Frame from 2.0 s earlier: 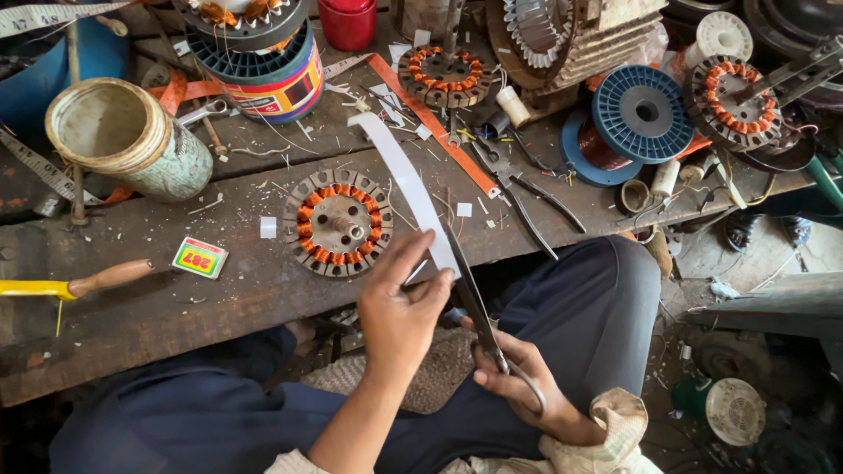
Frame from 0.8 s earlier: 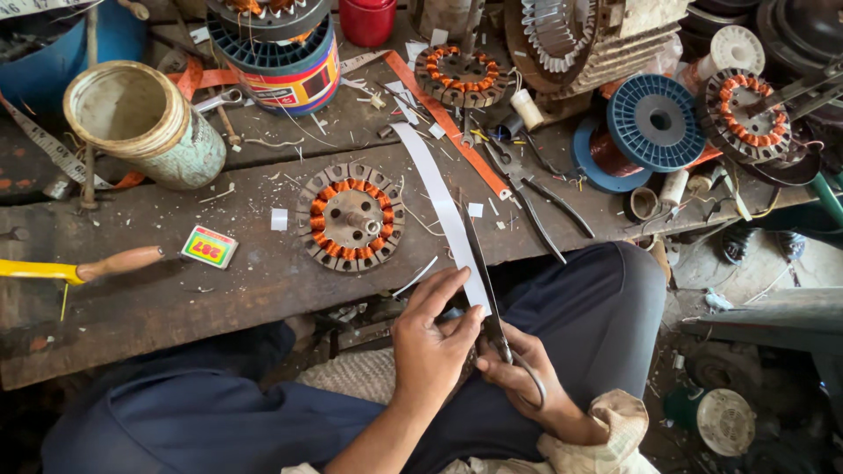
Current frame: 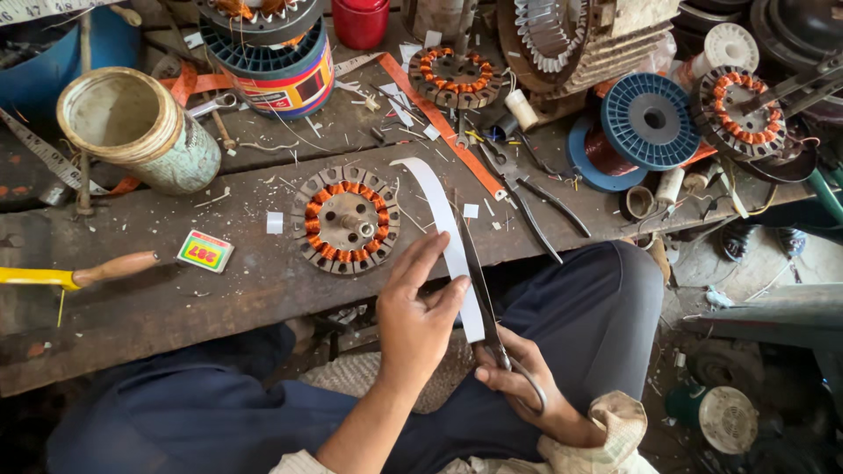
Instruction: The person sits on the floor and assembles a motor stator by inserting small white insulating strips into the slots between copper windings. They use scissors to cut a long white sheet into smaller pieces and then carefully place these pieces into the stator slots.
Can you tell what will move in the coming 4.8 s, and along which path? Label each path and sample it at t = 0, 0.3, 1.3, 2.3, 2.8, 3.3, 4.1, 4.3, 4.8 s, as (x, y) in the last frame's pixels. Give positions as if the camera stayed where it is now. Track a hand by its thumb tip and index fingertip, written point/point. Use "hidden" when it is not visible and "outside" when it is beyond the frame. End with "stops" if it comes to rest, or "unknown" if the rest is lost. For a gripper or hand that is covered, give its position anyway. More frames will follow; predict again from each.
long white insulating strip: (452, 244) (454, 245) (461, 254) (469, 270) (480, 276) (476, 286) (493, 303) (494, 301) (502, 312)
large metal scissors: (489, 321) (489, 324) (493, 326) (493, 316) (502, 319) (498, 321) (505, 308) (505, 306) (513, 297)
left hand: (463, 279)/(447, 234) (468, 282)/(449, 236) (471, 285)/(458, 244) (474, 286)/(460, 239) (485, 300)/(469, 257) (470, 275)/(456, 229) (494, 303)/(478, 258) (496, 305)/(481, 261) (504, 314)/(491, 269)
right hand: (481, 376)/(469, 340) (479, 374)/(469, 336) (482, 366)/(471, 324) (478, 366)/(471, 333) (482, 360)/(475, 323) (481, 370)/(475, 322) (485, 354)/(482, 311) (488, 355)/(481, 313) (502, 344)/(497, 314)

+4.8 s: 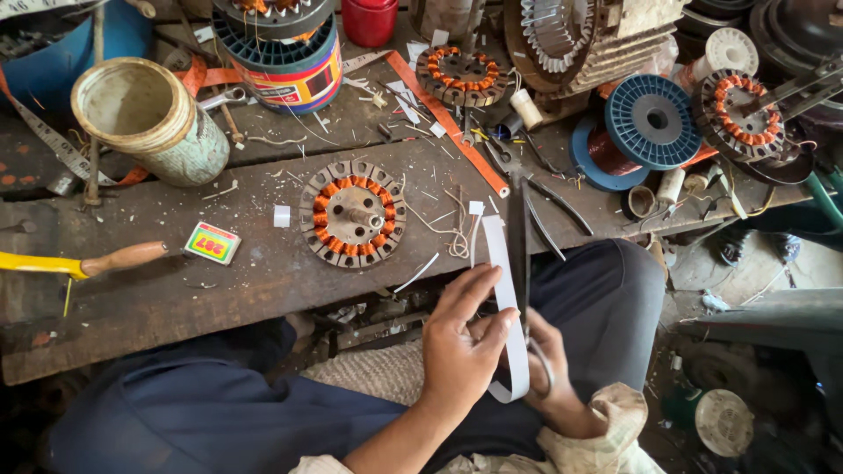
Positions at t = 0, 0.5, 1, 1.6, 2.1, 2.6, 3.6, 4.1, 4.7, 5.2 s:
long white insulating strip: (508, 309) (437, 249) (462, 242) (528, 191) (495, 211) (517, 193) (467, 117) (502, 103) stops
large metal scissors: (522, 292) (553, 186) (552, 153) (552, 153) (552, 153) (552, 153) (552, 153) (552, 155) (570, 235) (498, 326)
small white insulating piece: hidden hidden hidden hidden hidden hidden (426, 256) (432, 254) (438, 257) (454, 260)
left hand: (510, 312)/(498, 267) (422, 286)/(420, 262) (444, 275)/(446, 256) (462, 279)/(461, 272) (419, 268)/(417, 257) (441, 270)/(439, 254) (425, 264)/(421, 254) (434, 265)/(423, 246) (434, 266)/(430, 252) (449, 270)/(444, 257)
right hand: (507, 342)/(502, 313) (570, 215)/(573, 181) (488, 216)/(481, 198) (562, 150)/(567, 146) (535, 191)/(542, 183) (466, 259)/(461, 248) (432, 185)/(436, 183) (575, 193)/(579, 171) (593, 291)/(605, 240) (517, 402)/(478, 343)

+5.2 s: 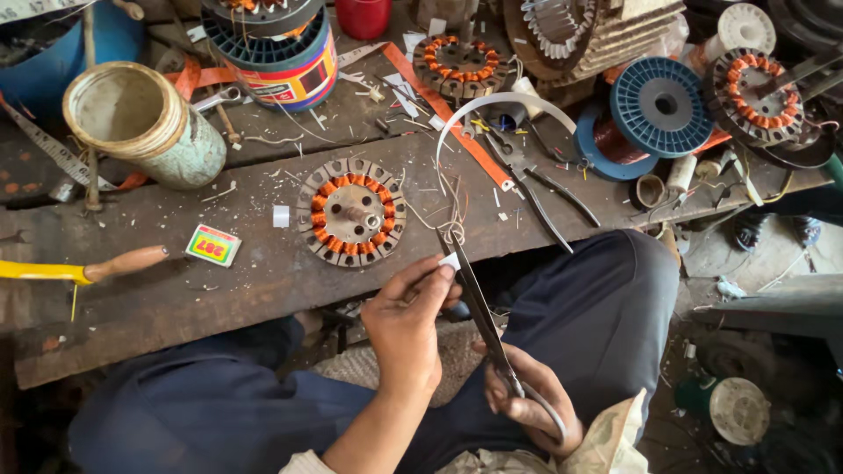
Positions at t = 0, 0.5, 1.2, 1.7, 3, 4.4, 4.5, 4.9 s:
large metal scissors: (490, 336) (487, 334) (489, 340) (496, 168) (485, 170) stops
small white insulating piece: (449, 262) (445, 261) (445, 264) (452, 277) (449, 276) (459, 280) (459, 281) (450, 286)
left hand: (444, 273)/(439, 259) (442, 274)/(435, 259) (442, 275)/(436, 260) (450, 283)/(447, 270) (438, 275)/(442, 269) (453, 285)/(454, 271) (450, 284)/(452, 272) (442, 284)/(440, 279)
right hand: (515, 407)/(478, 344) (498, 406)/(477, 341) (499, 398)/(478, 343) (519, 213)/(522, 175) (457, 285)/(459, 270) (464, 291)/(470, 279) (466, 292)/(466, 281) (458, 290)/(460, 276)

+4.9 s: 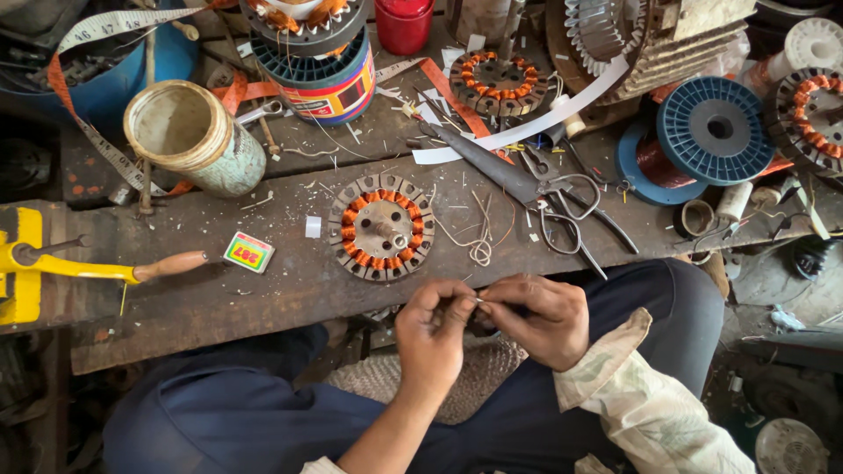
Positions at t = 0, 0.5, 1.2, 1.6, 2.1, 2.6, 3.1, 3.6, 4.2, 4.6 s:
small white insulating piece: (478, 302) (496, 279) (491, 274) (492, 277) (491, 278) (493, 279) (494, 280) stops
left hand: (471, 298)/(469, 293) (441, 279)/(431, 271) (428, 242)/(424, 228) (427, 242)/(422, 232) (419, 243)/(413, 238) (423, 245)/(422, 224) (414, 240)/(408, 233) stops
right hand: (486, 307)/(489, 293) (500, 287)/(508, 275) (500, 281)/(503, 270) (502, 283)/(503, 272) (502, 282)/(503, 271) (503, 282)/(504, 273) stops

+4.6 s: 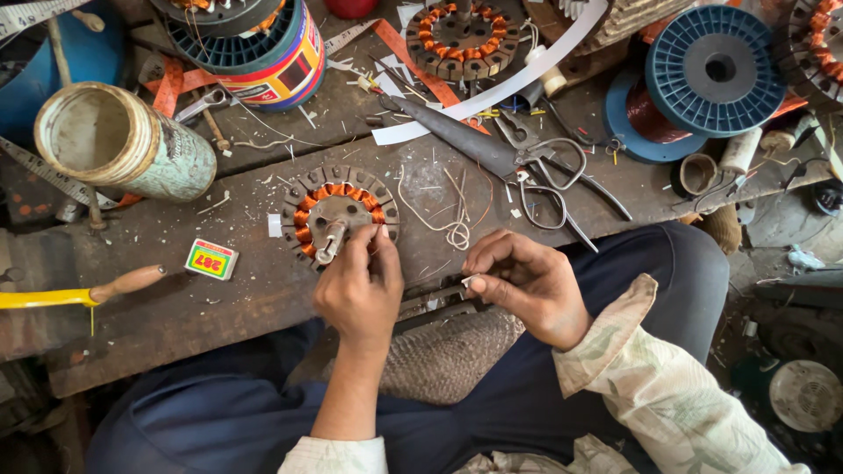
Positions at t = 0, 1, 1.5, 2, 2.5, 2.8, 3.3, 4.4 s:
copper-wound stator with shaft: (340, 219) (339, 220) (342, 219) (341, 220) (339, 220) (342, 219) (339, 221) (376, 285)
small white insulating piece: (466, 282) (466, 287) (466, 288) (467, 288) (467, 291) (468, 289) (477, 278) (295, 236)
left hand: (380, 230)/(373, 228) (378, 236)/(370, 225) (387, 236)/(373, 239) (376, 240)/(370, 229) (379, 233)/(375, 226) (392, 243)/(391, 231) (387, 259)/(370, 259) (322, 232)/(365, 235)
right hand: (480, 284)/(479, 273) (480, 286)/(480, 275) (478, 291)/(481, 277) (480, 289)/(481, 276) (479, 294)/(481, 281) (479, 292)/(481, 279) (486, 281)/(482, 266) (420, 287)/(400, 224)

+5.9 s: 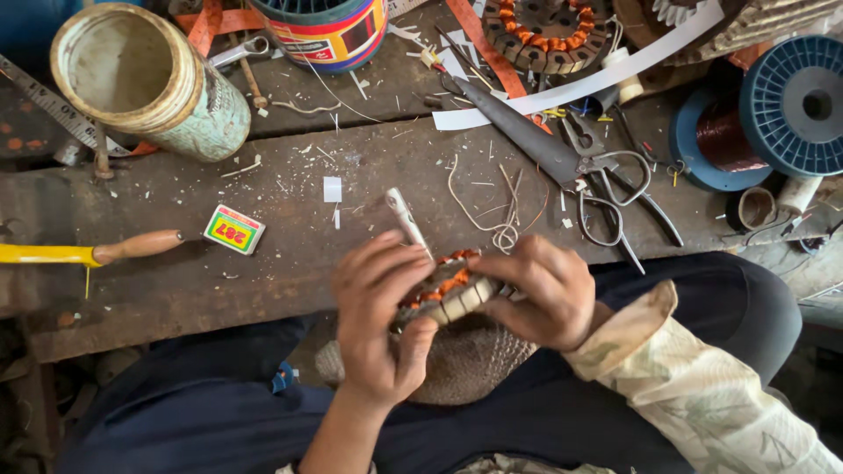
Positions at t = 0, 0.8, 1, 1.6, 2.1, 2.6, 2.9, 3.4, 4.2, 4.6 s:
copper-wound stator with shaft: (448, 292) (440, 273) (440, 270) (458, 260) (468, 258) (464, 251) (468, 250) (472, 251) (472, 249) (493, 236)
left hand: (425, 325)/(411, 269) (465, 290)/(436, 251) (464, 289)/(440, 245) (450, 282)/(452, 233) (464, 275)/(481, 231) (462, 269)/(476, 229) (468, 266)/(477, 226) (468, 271)/(478, 226) (495, 327)/(446, 202) (452, 316)/(433, 244)
right hand: (477, 297)/(480, 260) (465, 277)/(485, 227) (464, 276)/(489, 225) (473, 274)/(484, 261) (494, 275)/(495, 264) (484, 274)/(488, 259) (488, 268)/(497, 256) (489, 271)/(494, 255) (497, 249)/(490, 203) (535, 235)/(515, 194)

